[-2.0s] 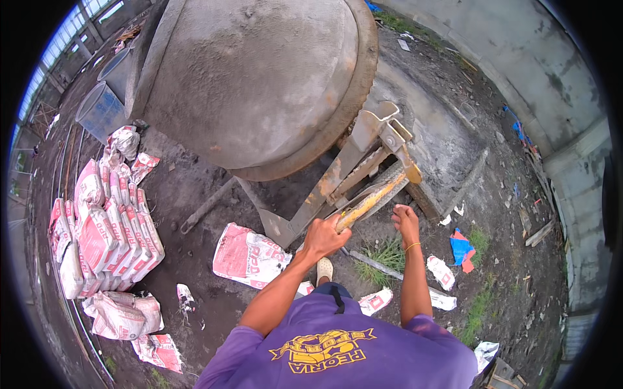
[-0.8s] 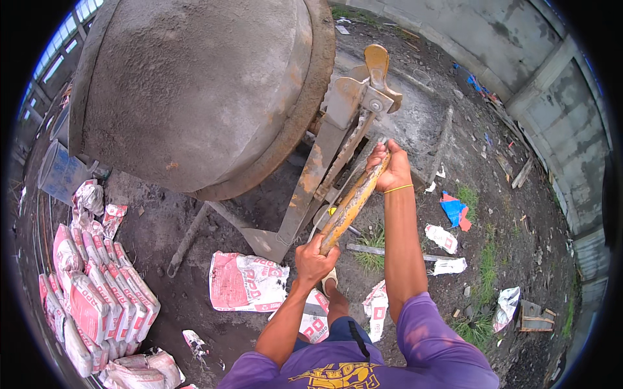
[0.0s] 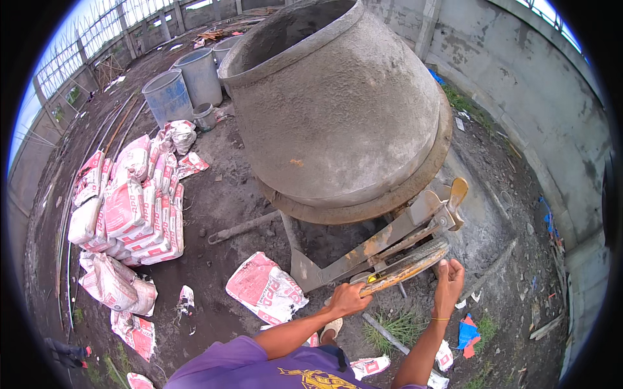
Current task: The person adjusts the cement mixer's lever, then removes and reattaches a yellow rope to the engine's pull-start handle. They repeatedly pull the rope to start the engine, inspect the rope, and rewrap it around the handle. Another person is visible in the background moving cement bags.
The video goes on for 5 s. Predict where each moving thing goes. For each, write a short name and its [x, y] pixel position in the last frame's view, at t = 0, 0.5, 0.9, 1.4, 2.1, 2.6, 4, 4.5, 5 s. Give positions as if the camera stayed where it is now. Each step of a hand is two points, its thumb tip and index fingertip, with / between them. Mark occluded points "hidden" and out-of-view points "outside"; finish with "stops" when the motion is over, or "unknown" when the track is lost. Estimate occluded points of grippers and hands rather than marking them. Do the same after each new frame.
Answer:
rusty yellow handwheel: [401, 269] [387, 276] [386, 279] [381, 282] [381, 282] [381, 282] hidden hidden hidden
yellow metal locking lever: [456, 199] [460, 239] [452, 240] [452, 240] [452, 240] [452, 240] hidden hidden hidden
left hand: [371, 295]/[364, 289] [374, 296]/[373, 286] [404, 286]/[396, 286] [290, 283]/[281, 274] [169, 298]/[171, 298] [140, 247]/[140, 252] [181, 123]/[182, 124] [222, 87]/[221, 87] [276, 68]/[274, 71]
right hand: [446, 260]/[450, 259] [494, 228]/[480, 242] [396, 317]/[392, 324] [392, 310]/[390, 318] [274, 309]/[283, 309] [214, 260]/[225, 259] [221, 149]/[223, 153] [220, 124]/[218, 129] [231, 109]/[229, 111]

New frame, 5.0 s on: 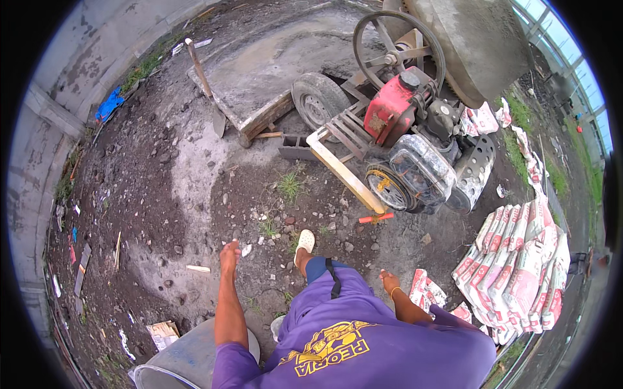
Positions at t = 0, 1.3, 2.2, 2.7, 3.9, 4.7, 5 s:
thin bent wire: hidden hidden hidden [388, 132] [375, 135] [379, 124] [383, 125]
left hand: [233, 240]/[238, 247] [386, 102]/[384, 117] [372, 115]/[372, 121] [389, 131]/[393, 134] [372, 142]/[373, 147] [384, 123]/[387, 129] [389, 128]/[392, 133]
right hand: [379, 270]/[378, 277] [283, 241]/[275, 244] [387, 125]/[385, 124] [391, 131]/[392, 133] [386, 126]/[389, 121] [376, 118]/[378, 118] [383, 117]/[388, 118]

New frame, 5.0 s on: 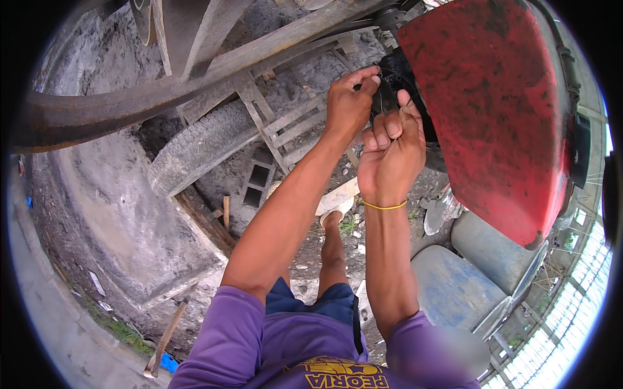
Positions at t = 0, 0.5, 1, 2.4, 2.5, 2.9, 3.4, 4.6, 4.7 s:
yellow starter rope with orange handle: hidden hidden hidden hidden hidden [444, 145] [444, 145] [466, 117] [472, 128]
left hand: [375, 80]/[375, 74] [384, 77]/[375, 72] [368, 96]/[367, 94] [358, 89]/[356, 90] [358, 91]/[355, 90] [340, 83]/[342, 82] [277, 170]/[268, 171] [436, 146]/[427, 141] [439, 131]/[433, 126]
right hand: [406, 112]/[401, 94] [374, 129]/[372, 118] [308, 116]/[323, 105] [381, 298]/[388, 287] [378, 299]/[385, 289] [370, 300]/[374, 292] [435, 188]/[437, 176] [450, 127]/[441, 119] [467, 132]/[457, 122]

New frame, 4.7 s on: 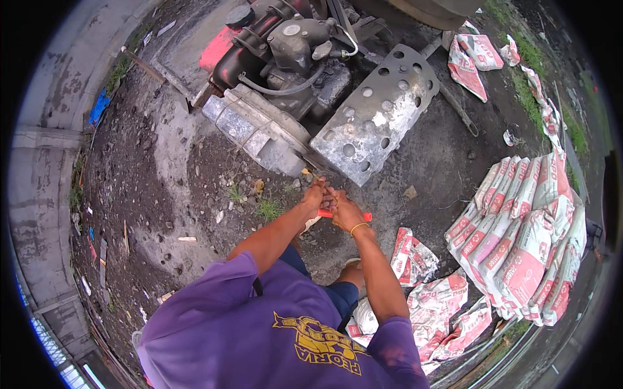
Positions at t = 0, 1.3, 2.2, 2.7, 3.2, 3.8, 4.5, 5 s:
yellow starter rope with orange handle: [341, 214] [361, 214] [393, 228] [446, 274] [474, 308] [478, 340] [339, 231] [367, 237]
left hand: [319, 178]/[324, 179] [316, 4]/outside [364, 213]/[362, 197] [391, 243]/[395, 226] [368, 223]/[361, 214] [310, 168]/[315, 164] [268, 128]/[270, 129] [314, 166]/[315, 162]
right hand: [331, 202]/[336, 191] [361, 228]/[360, 211] [387, 239]/[388, 235] [435, 276]/[434, 272] [472, 321]/[474, 319] [469, 329]/[471, 328] [336, 238]/[342, 234] [357, 242]/[361, 242]

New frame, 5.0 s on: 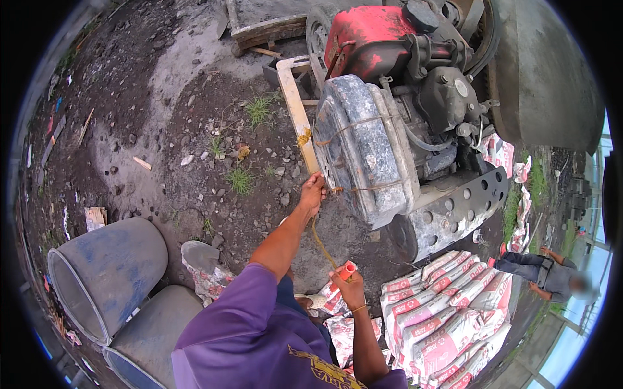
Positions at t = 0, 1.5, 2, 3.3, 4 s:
yellow starter rope with orange handle: [343, 273] [365, 370] [328, 316] [306, 202] [327, 206]
left hand: [323, 175]/[324, 171] [318, 201]/[319, 199] [300, 126]/[306, 130] [305, 134]/[307, 131] [317, 204]/[318, 192]
right hand: [332, 274]/[336, 275] [376, 383]/[379, 379] [327, 327]/[333, 317] [298, 208]/[302, 204] [324, 216]/[327, 208]

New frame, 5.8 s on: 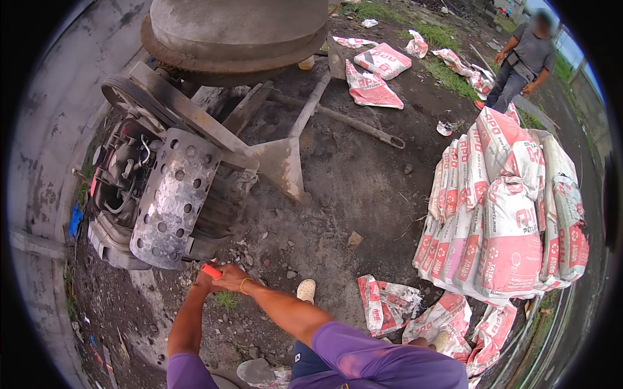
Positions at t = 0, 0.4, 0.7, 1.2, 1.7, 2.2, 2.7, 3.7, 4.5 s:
yellow starter rope with orange handle: [211, 271] [220, 283] [238, 276] [251, 284] [247, 291] [247, 298] [249, 308] [219, 289] hidden
left hand: [224, 286]/[223, 275] [226, 292]/[224, 283] [245, 284]/[241, 276] [192, 312]/[185, 301] [131, 131]/[124, 138] [137, 136]/[118, 138] [141, 136]/[117, 136] [232, 287]/[232, 280] outside
right hand: [211, 283]/[212, 276] [234, 299]/[228, 289] [245, 291]/[244, 284] [248, 294]/[251, 289] [241, 301]/[244, 292] [244, 307]/[248, 300] [248, 316]/[251, 309] [227, 309]/[231, 304] unknown

